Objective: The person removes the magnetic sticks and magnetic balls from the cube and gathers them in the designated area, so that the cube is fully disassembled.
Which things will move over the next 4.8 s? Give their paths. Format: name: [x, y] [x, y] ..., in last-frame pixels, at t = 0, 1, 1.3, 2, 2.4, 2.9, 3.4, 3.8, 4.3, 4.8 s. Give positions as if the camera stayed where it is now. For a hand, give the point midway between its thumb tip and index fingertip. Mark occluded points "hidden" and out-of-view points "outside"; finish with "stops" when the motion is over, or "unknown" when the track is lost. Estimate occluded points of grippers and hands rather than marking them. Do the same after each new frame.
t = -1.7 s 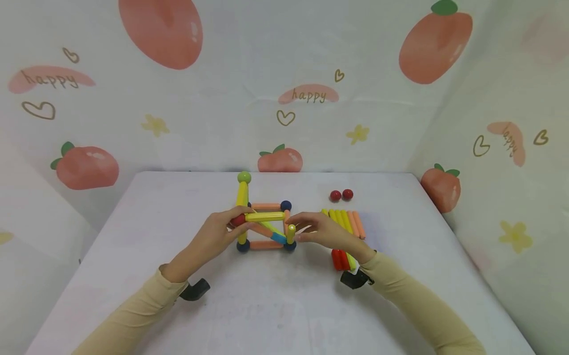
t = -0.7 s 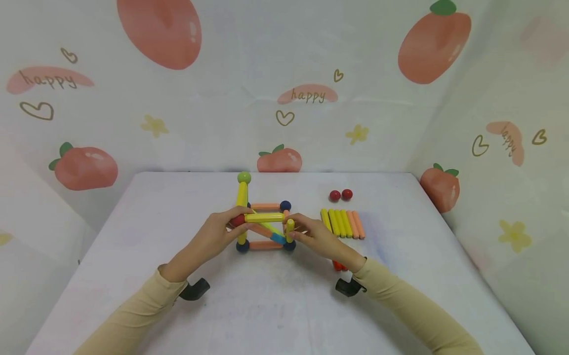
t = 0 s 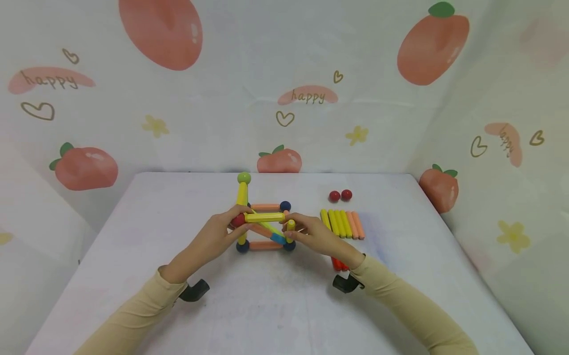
long yellow magnetic stick: [291, 231] [288, 225] [297, 217] [319, 218] [321, 220] stops
long yellow magnetic stick: [265, 217] [265, 217] [265, 217] [265, 217] [265, 217] [265, 217] [265, 217] [260, 218] [260, 213] [297, 213]
left hand: [249, 223] [249, 223] [249, 223] [248, 224] [248, 224] [249, 224] [248, 223] [244, 217] stops
right hand: [280, 230] [283, 229] [290, 220] [313, 211] [314, 212] [317, 213] [302, 202] [251, 218] [250, 215] [286, 204]

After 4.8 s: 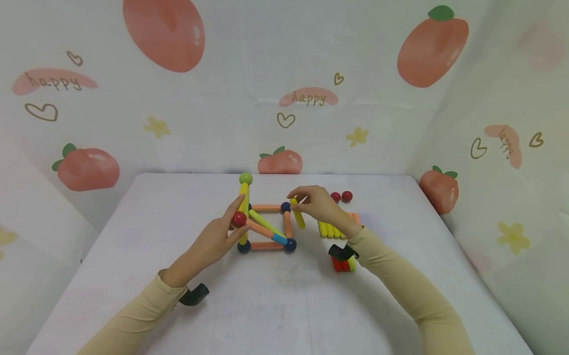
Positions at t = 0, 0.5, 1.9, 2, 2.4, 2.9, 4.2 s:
long yellow magnetic stick: [298, 214] [316, 219] stops
red magnetic ball: [239, 219] [240, 219] [238, 218] [239, 219] [239, 220] [237, 218] [339, 180]
magnetic stick-and-ball cube frame: [266, 225] [266, 225] [266, 223] [266, 224] [262, 242] [258, 243] [266, 223]
right hand: [287, 205] [308, 208] [290, 204] [274, 206] [230, 225] [229, 220] [335, 179]

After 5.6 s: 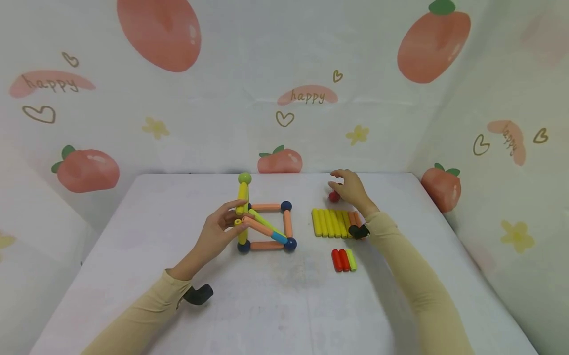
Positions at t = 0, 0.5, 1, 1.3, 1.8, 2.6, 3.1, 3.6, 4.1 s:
right hand: [328, 180] [285, 198] [260, 225] [257, 229] [253, 230] [250, 213] [236, 198] [233, 200] [237, 192]

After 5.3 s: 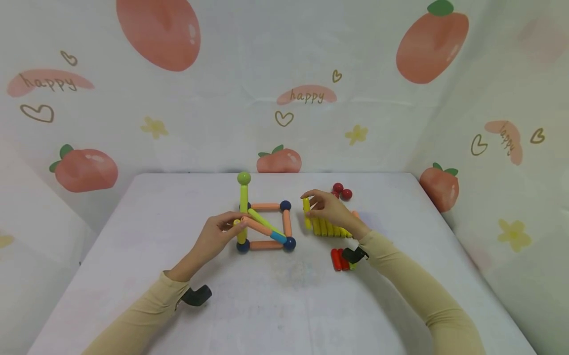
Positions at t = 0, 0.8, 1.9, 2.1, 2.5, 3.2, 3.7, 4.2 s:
long orange magnetic stick: [257, 226] [257, 227] [257, 226] [257, 226] [257, 226] [262, 225] [297, 201] [363, 206]
right hand: [301, 207] [302, 212] [302, 213] [296, 210] [262, 226] [255, 228] [291, 196] [358, 198]

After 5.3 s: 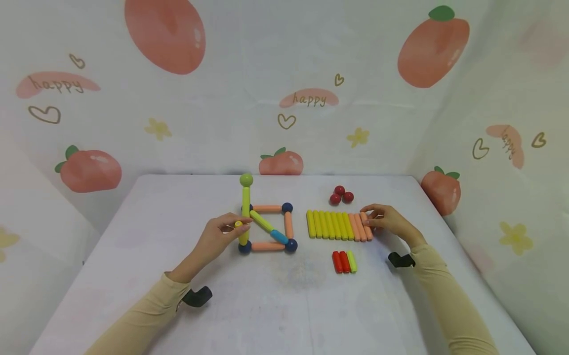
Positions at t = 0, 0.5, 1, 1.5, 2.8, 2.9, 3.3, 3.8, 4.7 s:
short blue magnetic stick: [279, 237] [279, 237] [279, 237] [279, 237] [279, 234] [281, 227] [321, 208] [357, 245] [359, 260]
right hand: [361, 218] [360, 219] [357, 210] [295, 226] [273, 236] [276, 230] [316, 209] [353, 244] [354, 258]

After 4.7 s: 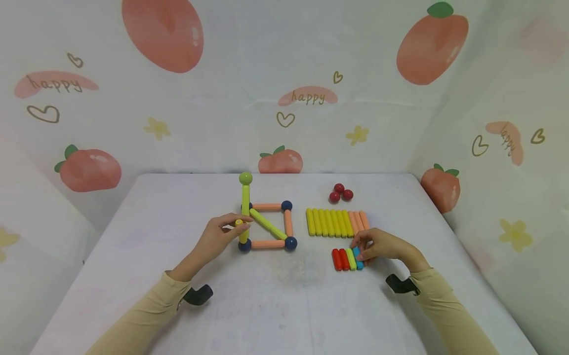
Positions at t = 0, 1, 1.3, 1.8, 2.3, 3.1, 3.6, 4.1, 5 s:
magnetic stick-and-ball cube frame: [266, 224] [266, 224] [266, 224] [263, 220] [265, 221] [266, 233] [258, 222] [254, 213] [254, 211]
long yellow magnetic stick: [242, 232] [241, 233] [241, 233] [241, 232] [248, 239] [275, 247] [274, 229] [274, 214] [284, 206]
left hand: [247, 224] [234, 202] [232, 180] [248, 182] [238, 187] [234, 224] [232, 222] [236, 204] [236, 201]
right hand: [353, 255] [317, 235] [274, 235] [234, 233] [243, 244] [270, 251] [269, 232] [269, 215] [279, 206]

